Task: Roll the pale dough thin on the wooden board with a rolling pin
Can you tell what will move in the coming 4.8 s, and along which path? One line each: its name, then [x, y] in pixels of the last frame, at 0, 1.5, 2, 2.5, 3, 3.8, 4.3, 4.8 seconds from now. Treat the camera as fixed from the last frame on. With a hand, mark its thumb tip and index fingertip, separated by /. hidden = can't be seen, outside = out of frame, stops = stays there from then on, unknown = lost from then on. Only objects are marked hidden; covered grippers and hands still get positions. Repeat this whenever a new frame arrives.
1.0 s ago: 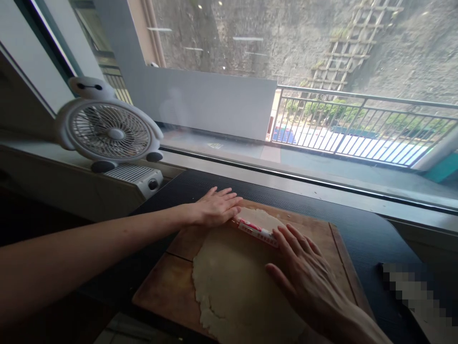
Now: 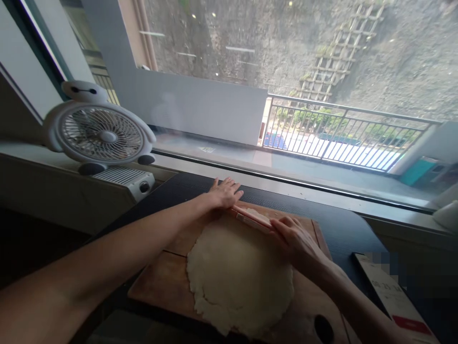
wooden rolling pin with red and white label: [256, 221] [278, 235] [272, 237] [271, 241] [285, 235] [302, 235] [273, 243] [261, 241]
pale flat dough sheet: [240, 272] [240, 272] [240, 272] [240, 272] [240, 272] [243, 265] [247, 264] [247, 266]
left hand: [243, 192]/[240, 185] [267, 194]/[258, 189] [261, 200]/[253, 193] [262, 195]/[255, 191] [243, 175]/[245, 180] [261, 218]/[256, 214] [221, 210]/[217, 212] [252, 194]/[247, 196]
right hand: [274, 233]/[269, 228] [310, 260]/[298, 242] [307, 277]/[297, 248] [308, 282]/[295, 256] [307, 267]/[304, 250] [316, 263]/[312, 273] [302, 280]/[295, 271] [289, 259]/[283, 261]

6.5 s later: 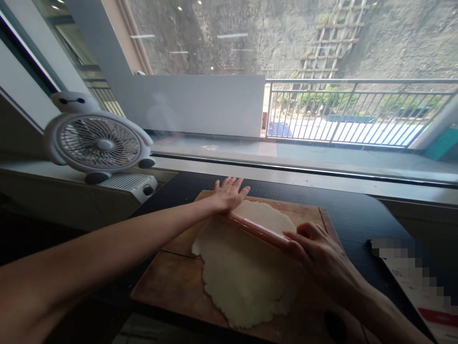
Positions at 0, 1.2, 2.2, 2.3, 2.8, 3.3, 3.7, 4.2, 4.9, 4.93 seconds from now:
wooden rolling pin with red and white label: [260, 231] [261, 228] [260, 234] [263, 229] [257, 239] [259, 239] [263, 231] [264, 222] [260, 231] [258, 232]
left hand: [249, 190]/[242, 181] [249, 182]/[241, 174] [242, 191]/[237, 183] [249, 182]/[243, 174] [242, 212]/[245, 196] [242, 209]/[242, 196] [247, 192]/[243, 184] [252, 182]/[246, 176] [244, 189]/[241, 181] [242, 192]/[239, 184]
right hand: [292, 248]/[283, 244] [291, 249]/[284, 239] [295, 262]/[287, 235] [294, 253]/[288, 231] [291, 255]/[285, 244] [295, 262]/[285, 240] [296, 251]/[289, 234] [296, 237]/[290, 228] [293, 257]/[286, 236] [293, 262]/[285, 239]

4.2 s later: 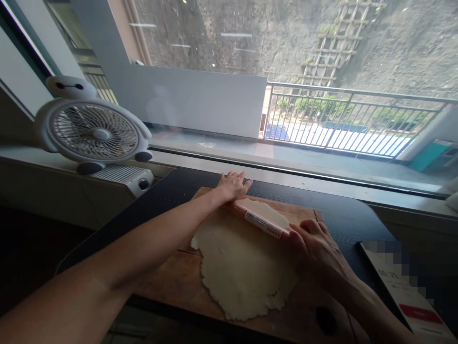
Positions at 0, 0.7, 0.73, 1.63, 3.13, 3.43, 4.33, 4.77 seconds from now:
wooden rolling pin with red and white label: [262, 222] [258, 229] [257, 231] [313, 244] [246, 257] [253, 232] [254, 239] [257, 231]
pale flat dough sheet: [245, 258] [245, 258] [245, 258] [246, 252] [246, 246] stops
left hand: [251, 182]/[246, 176] [244, 188]/[240, 180] [242, 191]/[239, 184] [253, 203]/[239, 204] [226, 229]/[233, 208] [242, 189]/[239, 179] [246, 205]/[244, 190] [241, 193]/[239, 188]
right hand: [292, 237]/[287, 228] [289, 255]/[283, 235] [289, 260]/[282, 238] [352, 295]/[346, 284] [285, 283]/[275, 260] [284, 244]/[280, 240] [285, 254]/[276, 245] [288, 261]/[282, 243]

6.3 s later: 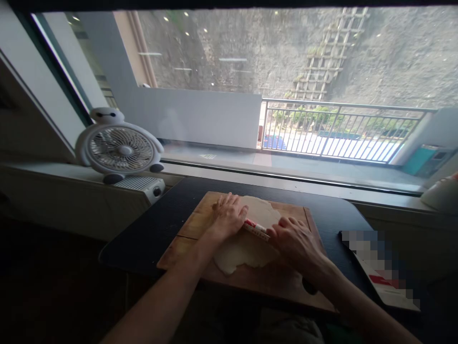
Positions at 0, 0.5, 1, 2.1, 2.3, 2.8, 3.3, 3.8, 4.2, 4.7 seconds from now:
wooden rolling pin with red and white label: [250, 226] [222, 218] hidden [249, 210] [248, 209] [248, 210] [247, 214] [249, 214] [244, 204] [267, 206]
left hand: [244, 208]/[241, 200] [201, 222]/[203, 215] [200, 224]/[202, 217] [197, 224]/[200, 212] [197, 223]/[199, 212] [197, 223]/[199, 212] [196, 224]/[199, 212] [196, 223]/[198, 211] [209, 210]/[208, 213] [226, 209]/[221, 210]
right hand: [270, 232]/[275, 240] [203, 216]/[209, 216] unknown

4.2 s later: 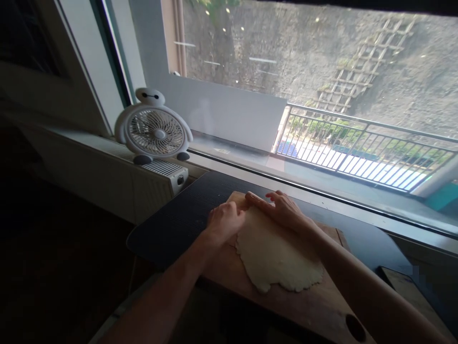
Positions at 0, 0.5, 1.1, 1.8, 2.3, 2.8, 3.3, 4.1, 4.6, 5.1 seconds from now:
wooden rolling pin with red and white label: [276, 212] [306, 221] [293, 235] [278, 227] [278, 236] [278, 238] [277, 236] [277, 227] [274, 228] [274, 223]
left hand: [242, 213]/[238, 214] [258, 214]/[252, 214] [246, 225]/[242, 231] [276, 207]/[269, 200] [276, 217]/[269, 206] [274, 222]/[269, 210] [272, 213]/[265, 203] [275, 203]/[270, 195] [262, 209]/[259, 201] [265, 213]/[263, 204]
right hand: [263, 202]/[266, 201] [307, 225]/[302, 224] [298, 239]/[293, 236] [306, 243]/[300, 229] [306, 243]/[300, 239] [303, 257]/[298, 237] [303, 250]/[296, 232] [301, 233]/[298, 221] [301, 222]/[296, 224] [290, 221]/[287, 213]

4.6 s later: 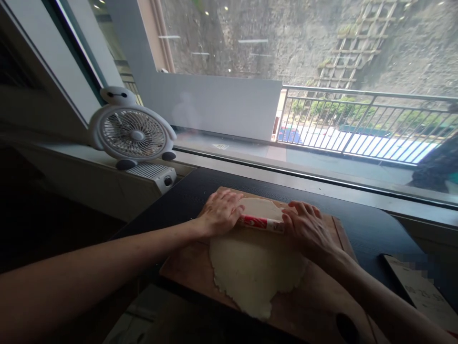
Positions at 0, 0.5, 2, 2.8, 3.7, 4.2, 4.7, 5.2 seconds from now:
wooden rolling pin with red and white label: [259, 224] [259, 219] [249, 200] [255, 208] [284, 222] [284, 215] [286, 212] [284, 216]
left hand: [244, 205]/[244, 196] [248, 209]/[248, 199] [236, 178]/[235, 179] [246, 196]/[244, 192] [288, 198]/[280, 189] [289, 187]/[283, 181] [292, 183]/[283, 175] [280, 188]/[272, 184]
right hand: [286, 216]/[284, 217] [275, 215]/[274, 207] unknown

